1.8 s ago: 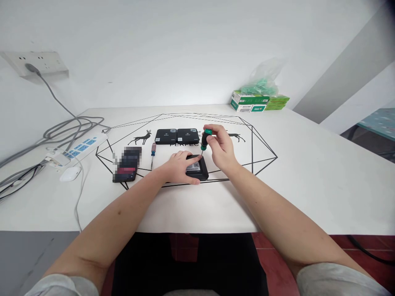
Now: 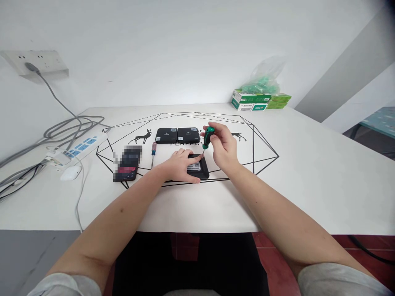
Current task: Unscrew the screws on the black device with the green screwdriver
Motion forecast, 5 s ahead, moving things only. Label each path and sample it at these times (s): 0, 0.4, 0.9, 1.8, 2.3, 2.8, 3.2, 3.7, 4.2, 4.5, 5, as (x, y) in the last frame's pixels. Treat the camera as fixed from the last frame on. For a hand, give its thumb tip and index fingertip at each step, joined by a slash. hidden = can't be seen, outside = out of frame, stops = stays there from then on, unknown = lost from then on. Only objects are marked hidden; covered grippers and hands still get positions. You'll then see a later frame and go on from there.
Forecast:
green-handled screwdriver: (207, 139) (205, 140) (206, 139) (204, 139) (206, 137) (210, 135) (213, 133) (210, 134) (204, 139) (201, 141) (202, 144)
black device with white label: (196, 167) (196, 167) (196, 167) (196, 167) (196, 167) (196, 167) (196, 167) (193, 167) (208, 173) stops
left hand: (201, 183)/(204, 157) (201, 183)/(204, 157) (201, 183)/(203, 157) (200, 183)/(203, 157) (201, 183)/(202, 156) (202, 172)/(201, 157) (182, 153)/(182, 157) (180, 167)/(177, 150) (201, 195)/(197, 159) (203, 194)/(201, 155) (203, 193)/(199, 155)
right hand: (212, 133)/(206, 123) (209, 134)/(203, 124) (210, 134)/(204, 123) (199, 138)/(203, 124) (202, 137)/(207, 123) (205, 135)/(214, 120) (209, 133)/(222, 116) (207, 134)/(217, 119) (199, 140)/(205, 126) (196, 143)/(200, 129) (202, 139)/(199, 130)

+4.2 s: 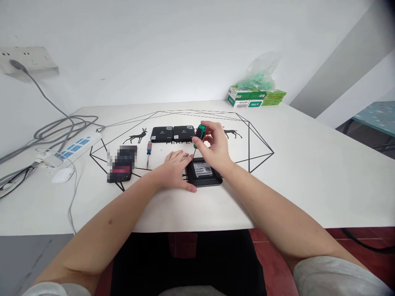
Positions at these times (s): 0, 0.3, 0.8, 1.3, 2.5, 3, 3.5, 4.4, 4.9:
right hand: (193, 138)/(199, 124) (190, 142)/(194, 128) (196, 137)/(193, 129) (192, 141)/(192, 129) (200, 138)/(192, 126) (189, 142)/(195, 128) (189, 142)/(193, 126) stops

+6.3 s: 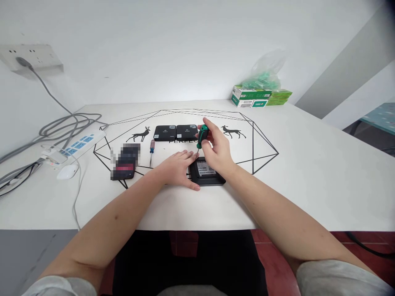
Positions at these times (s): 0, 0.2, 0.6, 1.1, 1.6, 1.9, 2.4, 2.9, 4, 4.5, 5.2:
green-handled screwdriver: (201, 138) (201, 138) (202, 136) (201, 137) (200, 137) (202, 136) (202, 138) (201, 137) (205, 135) (211, 132) (210, 133)
left hand: (200, 192)/(198, 154) (200, 192)/(200, 155) (200, 192)/(201, 154) (200, 192)/(197, 154) (200, 192)/(197, 154) (200, 192)/(198, 154) (200, 192)/(198, 154) (200, 192)/(199, 155) (200, 193)/(197, 155) (191, 158)/(190, 158) (165, 147)/(169, 150)
right hand: (200, 140)/(198, 119) (193, 142)/(197, 118) (196, 141)/(198, 116) (201, 138)/(201, 114) (201, 138)/(199, 118) (195, 139)/(200, 120) (194, 140)/(200, 121) (195, 139)/(198, 123) (197, 136)/(205, 121) (203, 133)/(217, 115) (203, 133)/(214, 117)

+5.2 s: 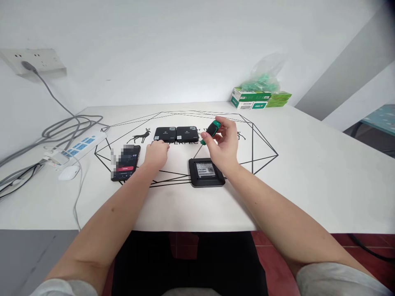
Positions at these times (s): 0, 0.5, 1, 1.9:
green-handled screwdriver: (209, 134) (211, 133) (205, 138) (198, 145)
black device with white label: (206, 172) (206, 172) (200, 161) (200, 162)
left hand: (165, 149)/(169, 151) (199, 188)/(200, 158) (195, 177)/(193, 151) (196, 177)/(201, 160)
right hand: (202, 134)/(213, 119) (205, 133)/(214, 118) (198, 138)/(204, 123) (188, 148)/(194, 133)

